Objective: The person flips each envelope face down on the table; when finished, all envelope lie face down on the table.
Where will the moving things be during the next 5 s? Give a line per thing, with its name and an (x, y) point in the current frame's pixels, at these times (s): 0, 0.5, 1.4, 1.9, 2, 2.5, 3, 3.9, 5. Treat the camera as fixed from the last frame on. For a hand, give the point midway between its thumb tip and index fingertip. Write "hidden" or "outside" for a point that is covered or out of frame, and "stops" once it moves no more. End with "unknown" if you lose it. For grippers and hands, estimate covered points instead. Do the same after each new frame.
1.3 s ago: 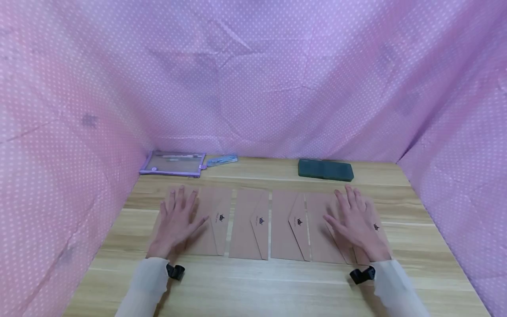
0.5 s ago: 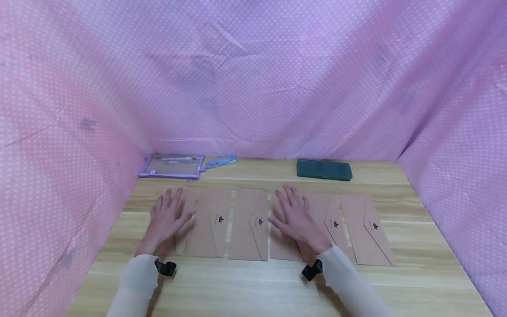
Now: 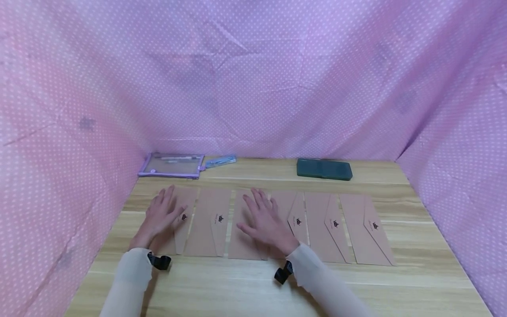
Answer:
right hand: (238, 210) (215, 221) (189, 228) (180, 229) (179, 230) (174, 231) (175, 232) (174, 235) (166, 235)

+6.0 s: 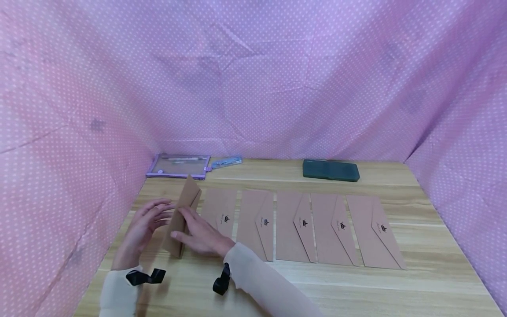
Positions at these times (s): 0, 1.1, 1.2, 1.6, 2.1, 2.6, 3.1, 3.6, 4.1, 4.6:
left hand: (160, 206) (169, 210) (168, 210) (162, 217) (159, 223) (174, 227) (164, 225) (155, 221) stops
right hand: (170, 221) (181, 214) (182, 214) (184, 212) (189, 210) (193, 210) (192, 216) (188, 226) (183, 232) (183, 235)

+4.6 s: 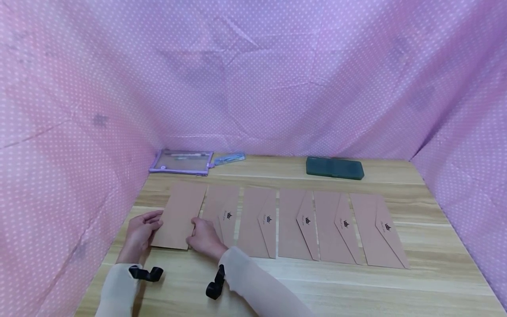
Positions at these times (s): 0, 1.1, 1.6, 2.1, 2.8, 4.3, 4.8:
left hand: (159, 220) (157, 221) (157, 212) (175, 211) (189, 212) (183, 208) (188, 207)
right hand: (186, 231) (186, 232) (189, 227) (204, 220) (221, 222) (218, 236) (218, 236)

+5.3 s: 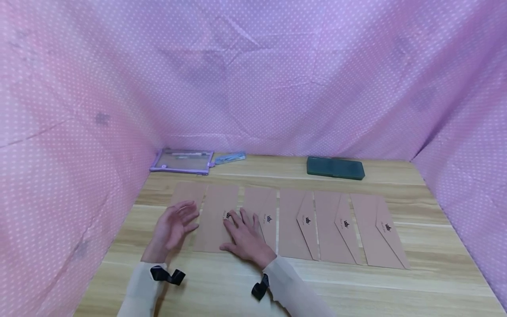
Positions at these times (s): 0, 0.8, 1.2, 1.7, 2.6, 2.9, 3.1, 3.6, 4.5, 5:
brown paper envelope: (218, 217) (216, 216) (216, 215) (215, 213) (218, 213) (221, 214) (223, 214) (227, 216) (231, 216) (220, 215)
left hand: (181, 206) (180, 206) (179, 205) (182, 205) (201, 216) (208, 220) (213, 222) (212, 224) (209, 222) (200, 222)
right hand: (218, 235) (217, 233) (207, 232) (205, 226) (210, 218) (213, 218) (216, 218) (229, 213) (235, 218) (226, 222)

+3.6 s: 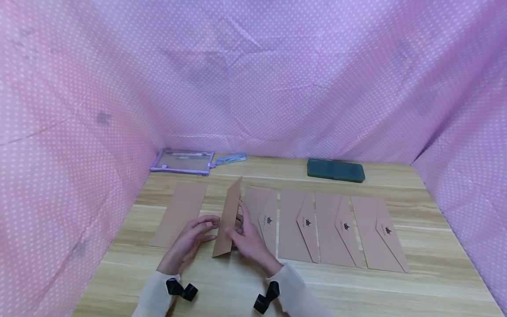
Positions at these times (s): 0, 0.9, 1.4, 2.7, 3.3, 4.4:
brown paper envelope: (228, 217) (231, 217) (220, 216) stops
left hand: (212, 224) (210, 223) (201, 222) (195, 220) (194, 221) (199, 216)
right hand: (229, 214) (235, 219) (227, 222) (225, 227) (224, 229) (229, 230)

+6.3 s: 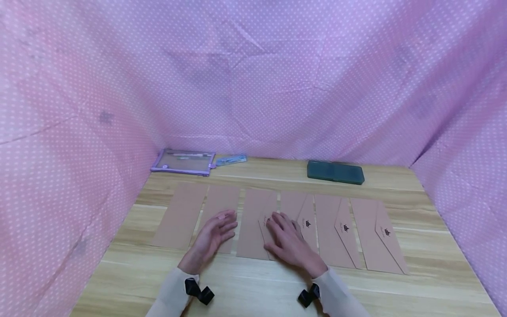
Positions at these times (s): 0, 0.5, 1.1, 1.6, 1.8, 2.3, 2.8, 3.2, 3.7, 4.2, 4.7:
brown paper envelope: (258, 223) (258, 223) (257, 223) (258, 222) (258, 222) (261, 221) (261, 219) (264, 218) (268, 217) (271, 217) (274, 217)
left hand: (227, 217) (228, 216) (224, 215) (229, 214) (229, 214) (231, 212) (236, 210) (241, 209) (250, 211) (256, 213) (262, 214)
right hand: (263, 236) (263, 238) (263, 238) (263, 237) (263, 237) (260, 233) (259, 225) (262, 220) (265, 219) (269, 217) (275, 215)

